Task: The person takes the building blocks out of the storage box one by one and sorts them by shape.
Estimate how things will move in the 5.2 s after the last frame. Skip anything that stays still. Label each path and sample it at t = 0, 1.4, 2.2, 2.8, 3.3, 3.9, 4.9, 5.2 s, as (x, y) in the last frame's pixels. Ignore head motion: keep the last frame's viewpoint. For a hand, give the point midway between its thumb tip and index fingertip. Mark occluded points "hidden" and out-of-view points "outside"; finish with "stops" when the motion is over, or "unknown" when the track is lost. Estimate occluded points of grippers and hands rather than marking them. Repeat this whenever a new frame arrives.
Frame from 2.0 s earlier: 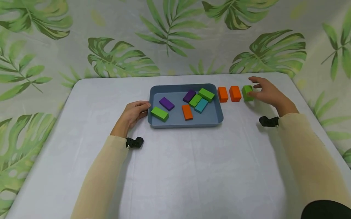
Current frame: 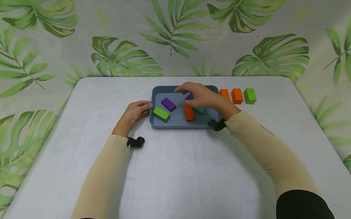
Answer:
thick green block: (161, 114) (160, 115) (160, 116) (166, 109) (181, 101) (203, 92) (238, 110) (236, 113)
right hand: (181, 98) (162, 114) (163, 114) (167, 108) (183, 100) (205, 91) (239, 110) (237, 112)

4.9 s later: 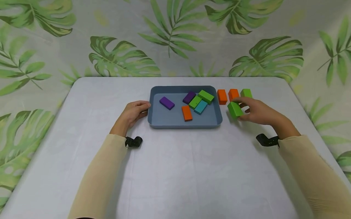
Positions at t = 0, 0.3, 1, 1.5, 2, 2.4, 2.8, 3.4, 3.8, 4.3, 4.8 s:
right hand: (236, 110) (234, 112) (232, 112) (232, 111) (233, 111) (236, 100) (226, 93) (206, 93) (203, 95) (204, 99) (203, 101)

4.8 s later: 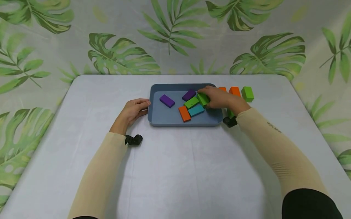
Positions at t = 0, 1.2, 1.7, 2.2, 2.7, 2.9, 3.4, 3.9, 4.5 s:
thick green block: (203, 99) (202, 98) (202, 95) (203, 92) (208, 93) (214, 93) (235, 91) (249, 98) (251, 109)
right hand: (204, 99) (203, 97) (204, 95) (206, 92) (210, 93) (216, 93) (237, 91) (251, 99) (252, 108)

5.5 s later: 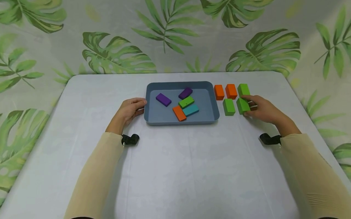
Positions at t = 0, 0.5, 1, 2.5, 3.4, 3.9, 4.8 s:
right hand: (244, 105) (244, 104) (244, 97) (188, 92) (182, 97) (180, 96) (182, 92)

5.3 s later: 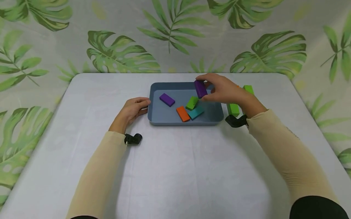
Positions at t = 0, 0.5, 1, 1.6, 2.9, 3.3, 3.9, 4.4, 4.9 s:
flat dark purple block: (200, 89) (230, 91) (242, 106) (230, 126) (230, 127) (230, 128) stops
right hand: (202, 89) (231, 93) (241, 108) (230, 126) (230, 127) (234, 126) (232, 128) (229, 113) (191, 92)

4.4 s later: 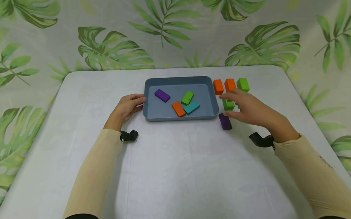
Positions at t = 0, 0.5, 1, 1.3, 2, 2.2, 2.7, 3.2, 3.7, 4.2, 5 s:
flat bright purple block: (162, 96) (162, 96) (162, 96) (162, 96) (161, 96) (161, 95) (164, 91) (168, 85) (181, 84) (199, 94) (240, 110)
right hand: (223, 107) (185, 87) (168, 88) (165, 93) (163, 96) (164, 95) (164, 92) (169, 86) (181, 84) (199, 95) (238, 112)

